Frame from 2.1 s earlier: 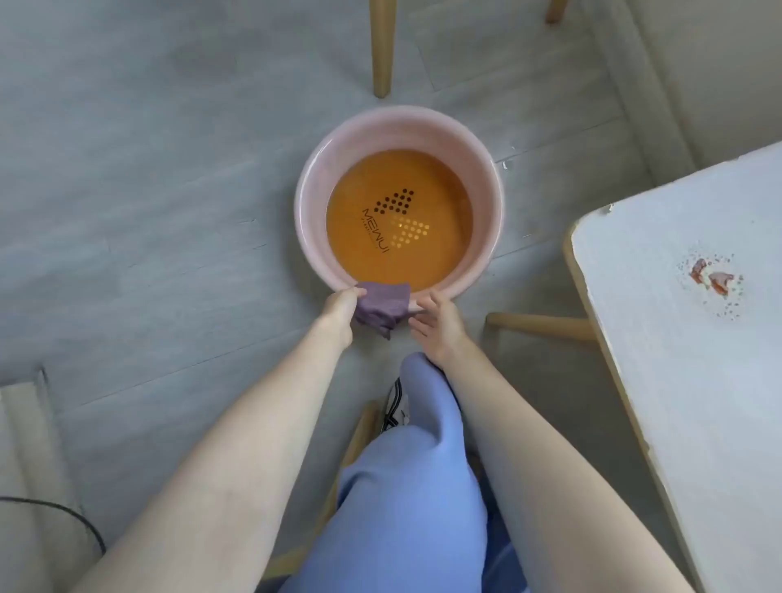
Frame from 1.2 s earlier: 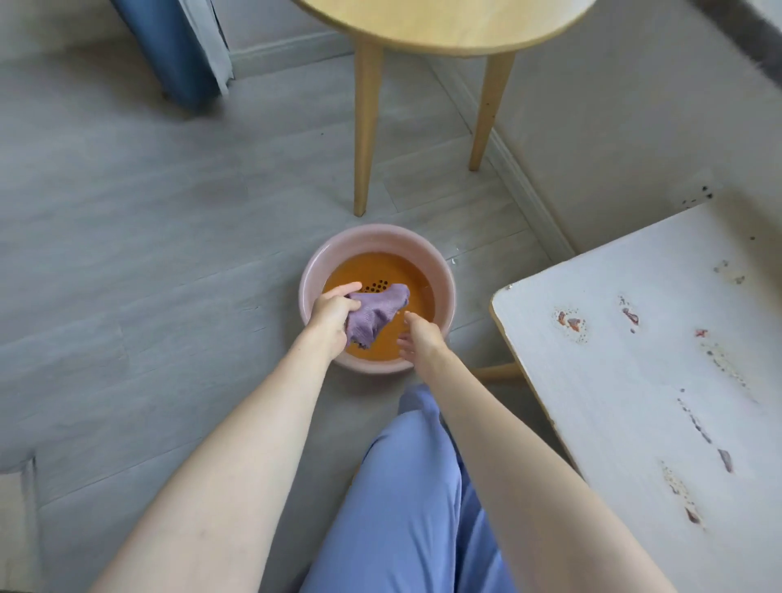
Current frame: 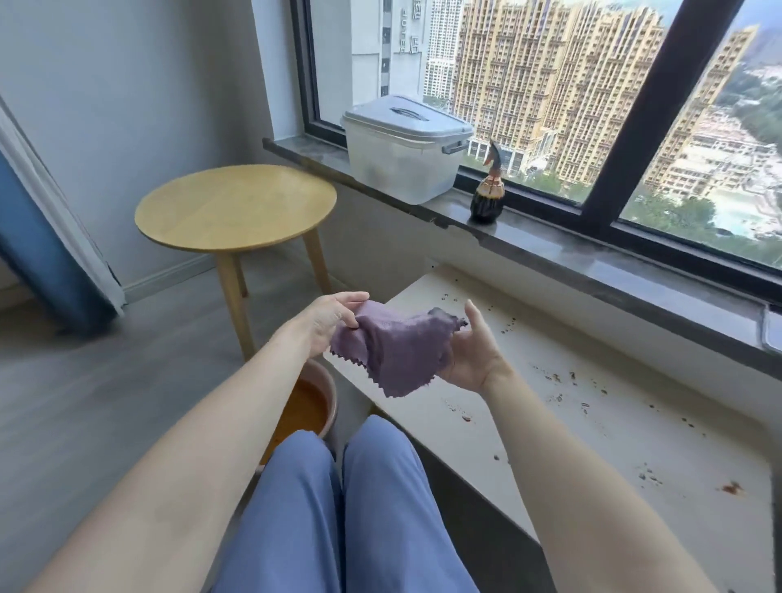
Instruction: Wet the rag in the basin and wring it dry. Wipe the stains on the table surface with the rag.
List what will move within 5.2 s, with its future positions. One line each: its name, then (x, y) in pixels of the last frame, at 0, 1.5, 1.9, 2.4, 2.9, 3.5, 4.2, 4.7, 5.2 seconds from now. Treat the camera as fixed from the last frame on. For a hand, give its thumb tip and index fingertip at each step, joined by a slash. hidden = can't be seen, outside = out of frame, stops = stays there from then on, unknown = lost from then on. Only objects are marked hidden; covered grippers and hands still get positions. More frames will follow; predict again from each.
purple rag: (397, 347) (559, 365) (549, 366) (519, 382) (505, 379) (435, 367) (376, 334) (370, 345) (392, 366)
left hand: (349, 330)/(370, 302) (531, 354)/(531, 345) (536, 334)/(535, 360) (536, 365)/(530, 369) (520, 360)/(514, 355) (430, 358)/(434, 350) (374, 345)/(368, 318) (358, 349)/(367, 328) (380, 368)/(395, 348)
right hand: (468, 301)/(422, 322) (596, 355)/(595, 354) (575, 360)/(576, 342) (571, 365)/(570, 356) (513, 370)/(503, 374) (457, 374)/(456, 371) (400, 396)/(426, 354) stops

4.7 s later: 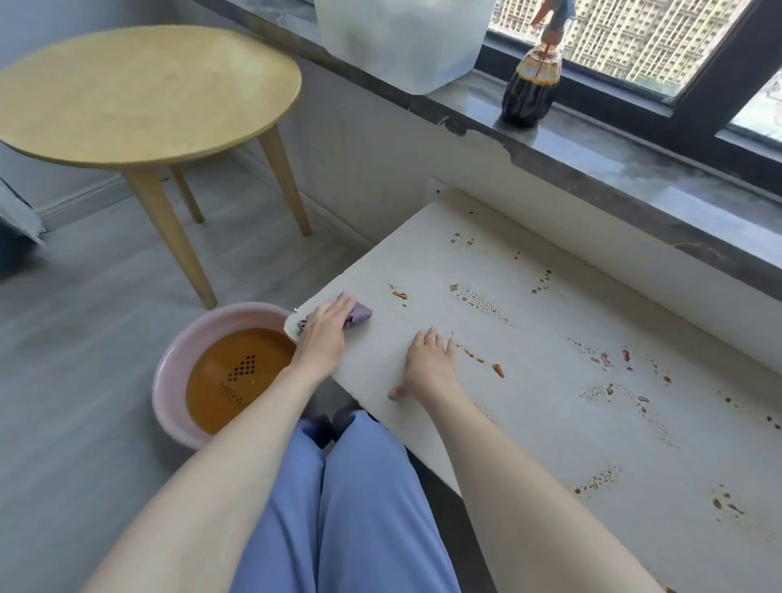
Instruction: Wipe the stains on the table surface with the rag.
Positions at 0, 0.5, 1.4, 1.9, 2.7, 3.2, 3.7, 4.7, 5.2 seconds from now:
purple rag: (349, 314) (380, 344) (340, 331) (361, 338) (389, 342) (399, 344) (374, 300) (414, 335) (383, 292)
left hand: (333, 320)/(345, 289) (363, 349)/(385, 320) (319, 338)/(340, 310) (349, 346)/(366, 317) (370, 347)/(396, 322) (379, 344)/(403, 321) (356, 304)/(376, 284) (400, 334)/(431, 316) (362, 300)/(382, 276)
right hand: (391, 392)/(427, 326) (393, 390)/(428, 324) (390, 392)/(427, 326) (389, 393)/(425, 326) (403, 404)/(427, 323) (403, 400)/(425, 337) (404, 363)/(441, 306) (401, 360)/(452, 285) (403, 363)/(448, 302)

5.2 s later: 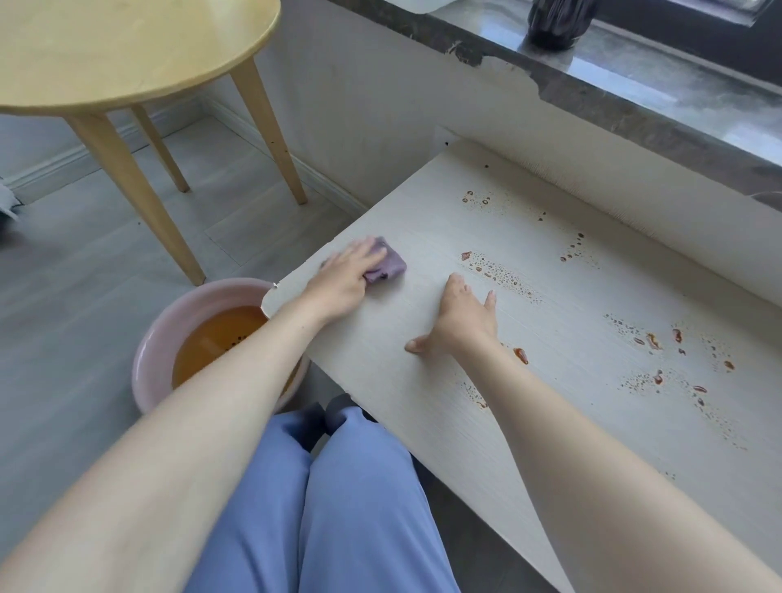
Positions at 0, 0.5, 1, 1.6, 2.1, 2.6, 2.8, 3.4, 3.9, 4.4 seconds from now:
purple rag: (381, 262) (370, 257) (401, 290) (410, 265) (445, 285) (441, 290) (434, 260) (454, 270) (455, 244) (466, 250)
left hand: (356, 272)/(380, 243) (347, 261)/(372, 234) (374, 293)/(409, 268) (383, 271)/(412, 245) (415, 291)/(454, 262) (407, 286)/(450, 269) (403, 267)/(435, 239) (418, 265)/(462, 248) (423, 248)/(459, 227) (441, 259)/(471, 230)
right hand: (406, 346)/(460, 272) (406, 346)/(455, 273) (407, 345)/(452, 276) (462, 297)/(506, 264) (498, 306)/(566, 275) (482, 315)/(551, 267) stops

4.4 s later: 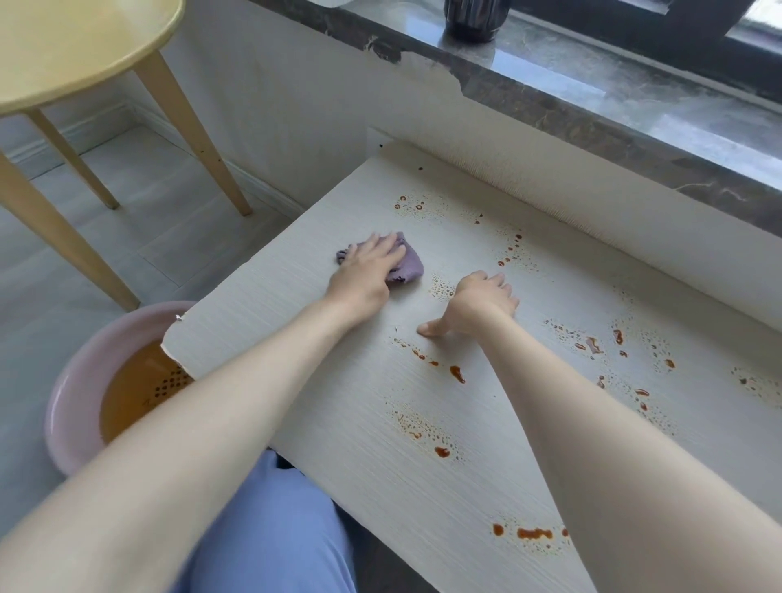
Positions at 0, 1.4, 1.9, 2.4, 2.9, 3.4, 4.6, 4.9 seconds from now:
purple rag: (398, 260) (329, 224) (355, 235) (353, 258) (375, 246) (400, 238) (425, 267) (433, 233)
left hand: (372, 272)/(403, 238) (311, 244)/(325, 213) (333, 246)/(353, 214) (318, 264)/(355, 235) (351, 261)/(373, 218) (366, 243)/(404, 212) (393, 263)/(434, 249) (410, 240)/(443, 214)
right hand: (418, 329)/(490, 276) (418, 329)/(474, 276) (418, 329)/(474, 276) (418, 330)/(475, 275) (418, 331)/(477, 271) (419, 331)/(469, 252) (420, 332)/(469, 242) (424, 327)/(470, 243)

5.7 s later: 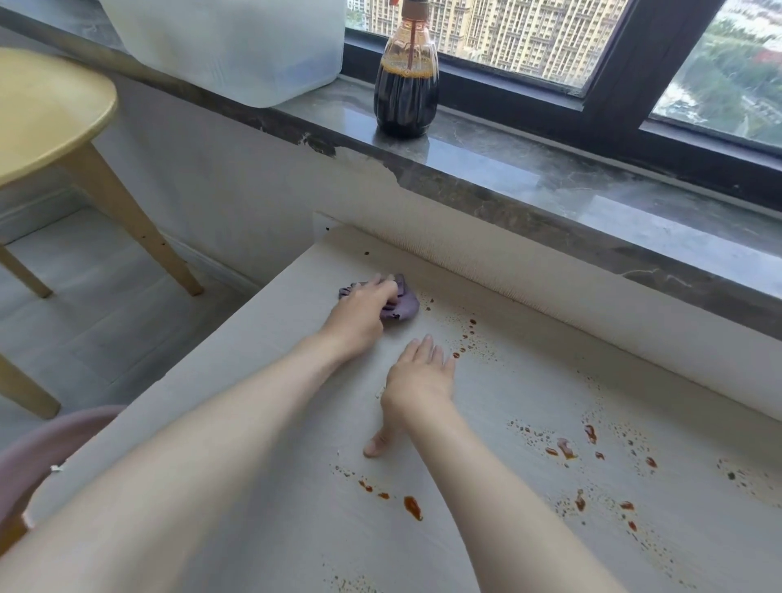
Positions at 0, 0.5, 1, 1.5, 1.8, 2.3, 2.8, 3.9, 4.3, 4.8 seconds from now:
purple rag: (395, 300) (380, 301) (340, 278) (335, 289) (351, 285) (389, 296) (400, 267) (353, 237) (346, 244) (368, 256)
left hand: (369, 310)/(390, 298) (349, 300)/(381, 278) (336, 288)/(347, 272) (308, 304)/(342, 280) (332, 297)/(358, 283) (370, 301)/(399, 288) (375, 274)/(409, 263) (345, 250)/(364, 231) (326, 255)/(359, 235) (338, 266)/(374, 251)
right hand: (390, 400)/(422, 335) (388, 412)/(423, 336) (378, 442)/(422, 337) (374, 446)/(421, 336) (350, 393)/(422, 320) (338, 364)/(383, 311) (358, 339)/(380, 313) (357, 338)/(384, 312) (343, 364)/(381, 319) (339, 360)/(387, 312)

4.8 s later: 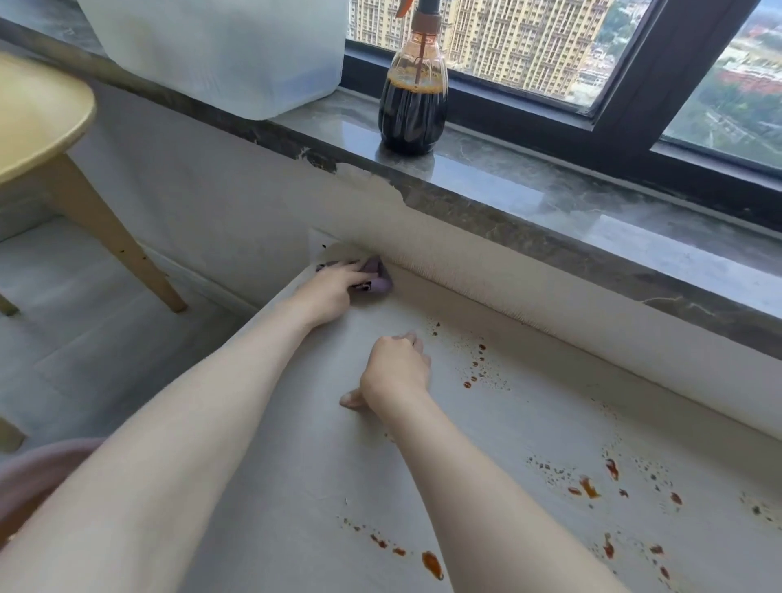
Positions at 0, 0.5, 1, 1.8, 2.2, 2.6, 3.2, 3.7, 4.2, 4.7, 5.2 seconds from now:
purple rag: (369, 276) (430, 299) (440, 311) (439, 326) (428, 330) (408, 322) (412, 359) (387, 343) (401, 385) (399, 393) (407, 422)
left hand: (337, 287)/(374, 271) (416, 303)/(437, 291) (423, 312)/(454, 303) (411, 327)/(447, 317) (395, 338)/(434, 321) (373, 336)/(413, 312) (370, 364)/(419, 345) (353, 352)/(396, 331) (362, 395)/(413, 375) (355, 399)/(401, 385) (371, 432)/(409, 415)
right hand: (342, 393)/(391, 338) (356, 388)/(383, 347) (453, 411)/(535, 353) (446, 418)/(537, 364) (447, 418)/(538, 368) (449, 419)/(541, 367) (447, 417)/(538, 366) (447, 416)/(539, 368) (447, 415)/(539, 368) (448, 413)/(540, 368) (447, 505)/(493, 440)

